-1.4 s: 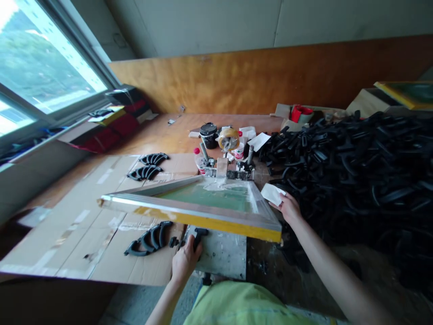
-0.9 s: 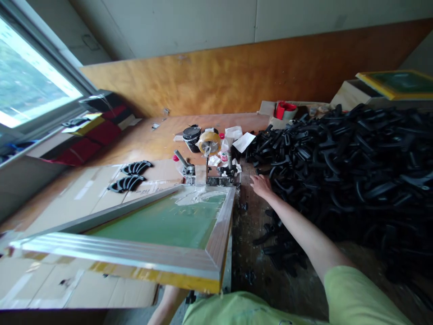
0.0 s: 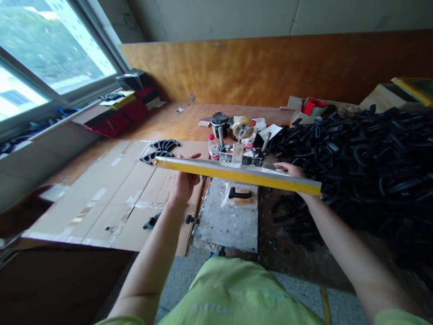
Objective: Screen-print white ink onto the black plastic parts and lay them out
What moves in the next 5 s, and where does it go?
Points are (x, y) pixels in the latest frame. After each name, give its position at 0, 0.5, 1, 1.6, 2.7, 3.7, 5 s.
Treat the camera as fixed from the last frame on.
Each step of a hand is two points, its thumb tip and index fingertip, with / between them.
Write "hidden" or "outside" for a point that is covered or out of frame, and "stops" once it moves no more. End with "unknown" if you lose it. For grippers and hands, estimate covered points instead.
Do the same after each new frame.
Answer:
screen-printing frame with green mesh: (237, 173) (222, 213) (223, 211) (223, 212) (230, 171) stops
small ink-covered squeegee: (237, 153) (236, 167) (236, 178) (232, 191) (238, 153) stops
curved black plastic part: (239, 194) hidden hidden hidden (214, 205) (143, 229) (136, 216)
left hand: (183, 159)/(197, 163) (202, 203)/(203, 195) (203, 203)/(205, 196) (203, 204)/(205, 196) (214, 202)/(221, 208) (147, 227)/(150, 235) (158, 221)/(155, 214)
right hand: (278, 171)/(273, 166) (234, 171)/(232, 163) (235, 180)/(234, 179) (236, 195)/(231, 195) (225, 208)/(225, 206) (268, 201)/(269, 198) (165, 218)/(169, 212)

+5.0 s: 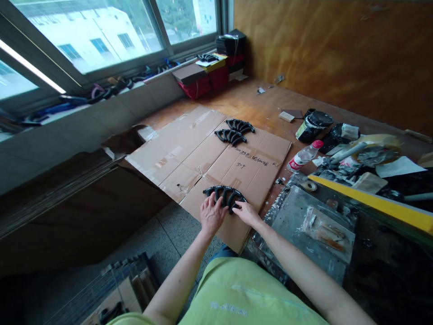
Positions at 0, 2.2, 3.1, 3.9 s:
screen-printing frame with green mesh: (369, 200) (369, 200) (369, 200) (339, 243)
nested bunch of curved black plastic parts: (229, 197) (231, 154) stops
curved black plastic part: (212, 193) (217, 150) stops
curved black plastic part: hidden (417, 305) (381, 253) hidden
roll of tan packing tape: (375, 149) (375, 149) (375, 149) (394, 148)
left hand: (227, 207)/(223, 198) (254, 204)/(239, 189) (259, 198)/(250, 186) (330, 207)/(324, 209)
right hand: (234, 208)/(235, 201) (400, 302)/(408, 299) (367, 255)/(364, 253) (425, 251)/(413, 236)

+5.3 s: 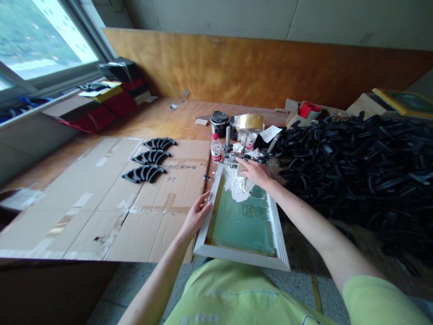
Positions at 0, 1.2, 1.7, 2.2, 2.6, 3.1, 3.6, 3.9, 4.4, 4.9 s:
screen-printing frame with green mesh: (242, 215) (241, 173) (255, 173) (244, 210) (241, 212) (241, 214) (244, 214) (265, 172) (252, 174) (252, 174)
small ink-covered squeegee: (242, 168) (250, 158) (250, 158) (250, 158) (244, 173) (245, 189) (246, 166) (251, 157) stops
curved black plastic part: hidden (277, 202) (247, 196) hidden hidden hidden hidden (245, 195) (196, 217) (175, 226)
right hand: (243, 172)/(239, 160) (284, 209)/(278, 206) (252, 198)/(249, 196) (277, 182)/(271, 180) (242, 174)/(240, 170) (248, 193)/(245, 196) (248, 167)/(245, 154) (265, 185)/(264, 182) (260, 217)/(251, 216) (285, 208)/(283, 206)

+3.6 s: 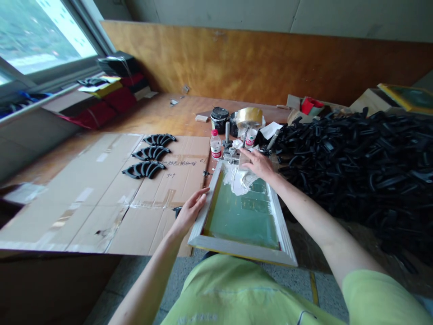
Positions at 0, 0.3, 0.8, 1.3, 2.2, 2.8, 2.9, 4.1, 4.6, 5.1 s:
screen-printing frame with green mesh: (242, 209) (263, 168) (250, 170) (250, 170) (244, 206) (240, 207) (239, 207) (263, 166) (258, 169) (258, 169)
small ink-covered squeegee: (244, 162) (249, 153) (249, 153) (249, 153) (249, 153) (242, 174) (240, 186) (246, 150) stops
curved black plastic part: hidden (244, 191) (195, 212) (175, 221) stops
curved black plastic part: hidden hidden hidden (282, 203) hidden hidden hidden (244, 191) (196, 218) (167, 224)
roll of tan packing tape: (248, 116) (247, 124) (249, 125) (249, 125) (249, 118) (249, 121) (249, 121) (246, 125) stops
left hand: (206, 196)/(209, 192) (203, 160)/(209, 157) (196, 211)/(200, 218) (177, 212)/(173, 224) (205, 190)/(211, 189) (213, 205)/(210, 197) (213, 205)/(210, 197) (202, 159)/(209, 154) (194, 214)/(202, 221) (170, 219)/(169, 234)
right hand: (247, 163)/(244, 150) (264, 181)/(263, 178) (258, 213)/(250, 212) (284, 204)/(282, 202) (273, 182)/(273, 186) (242, 174)/(240, 174) (244, 188)/(240, 190) (266, 180)/(266, 178) (253, 204)/(248, 203) (279, 195)/(278, 188)

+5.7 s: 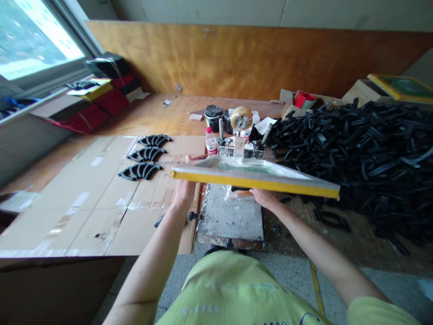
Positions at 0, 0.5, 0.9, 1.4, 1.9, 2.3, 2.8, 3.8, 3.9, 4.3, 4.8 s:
screen-printing frame with green mesh: (249, 174) (236, 203) (235, 204) (236, 203) (254, 167) (253, 163) (253, 163) (247, 187) (240, 200) (236, 203) (236, 204)
small ink-covered squeegee: (239, 147) (237, 165) (238, 182) (235, 163) (239, 147) (239, 147) (239, 147) (239, 147) (239, 147) (235, 164) (235, 179)
curved black plastic part: (239, 189) hidden hidden hidden (242, 186) (200, 211) (157, 227) stops
left hand: (192, 159)/(205, 161) (210, 202)/(206, 192) (209, 202)/(207, 194) (207, 198)/(205, 190) (199, 159)/(208, 159) (203, 209)/(212, 216) (163, 226)/(165, 240) (193, 165)/(206, 168) (200, 179)/(207, 181) (209, 197)/(207, 191) (209, 197)/(207, 191)
right hand: (249, 191)/(244, 185) (239, 168)/(236, 165) (244, 186)/(240, 189) (238, 169)/(234, 158) (252, 186)/(251, 181) (237, 209)/(233, 207) (277, 196)/(279, 187) unknown

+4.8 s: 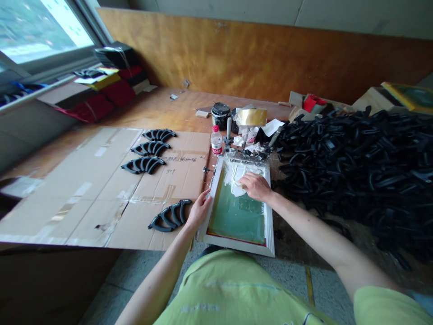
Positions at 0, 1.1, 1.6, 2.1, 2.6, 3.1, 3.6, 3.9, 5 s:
screen-printing frame with green mesh: (239, 206) (264, 156) stops
small ink-covered squeegee: (242, 181) (247, 146) stops
curved black plastic part: (185, 209) (185, 209) (176, 211) (174, 210) (173, 207) (149, 183) (146, 185) stops
curved black plastic part: (176, 214) (176, 214) (176, 214) (168, 216) (165, 210) (141, 184) stops
curved black plastic part: (168, 218) (168, 218) (168, 218) (161, 221) (157, 213) (132, 184) stops
curved black plastic part: (158, 225) (158, 225) (158, 225) (153, 227) (148, 219) (123, 187) (124, 183) stops
curved black plastic part: hidden (243, 189) (144, 242) (141, 235) (134, 227) (107, 190) (109, 185) hidden hidden
left hand: (212, 197)/(210, 191) (216, 179)/(220, 181) (147, 236)/(164, 241) (151, 230)/(159, 242) (178, 219)/(167, 215) (144, 193)/(138, 189) (147, 196)/(135, 189) (171, 199)/(165, 191) (202, 202)/(192, 195)
right hand: (244, 188)/(241, 190) (251, 191)/(249, 190) (178, 222)/(177, 217) (173, 217)/(179, 215) (173, 215)/(175, 216) (140, 200)/(144, 190) (167, 197)/(164, 192) (288, 199)/(285, 195) unknown

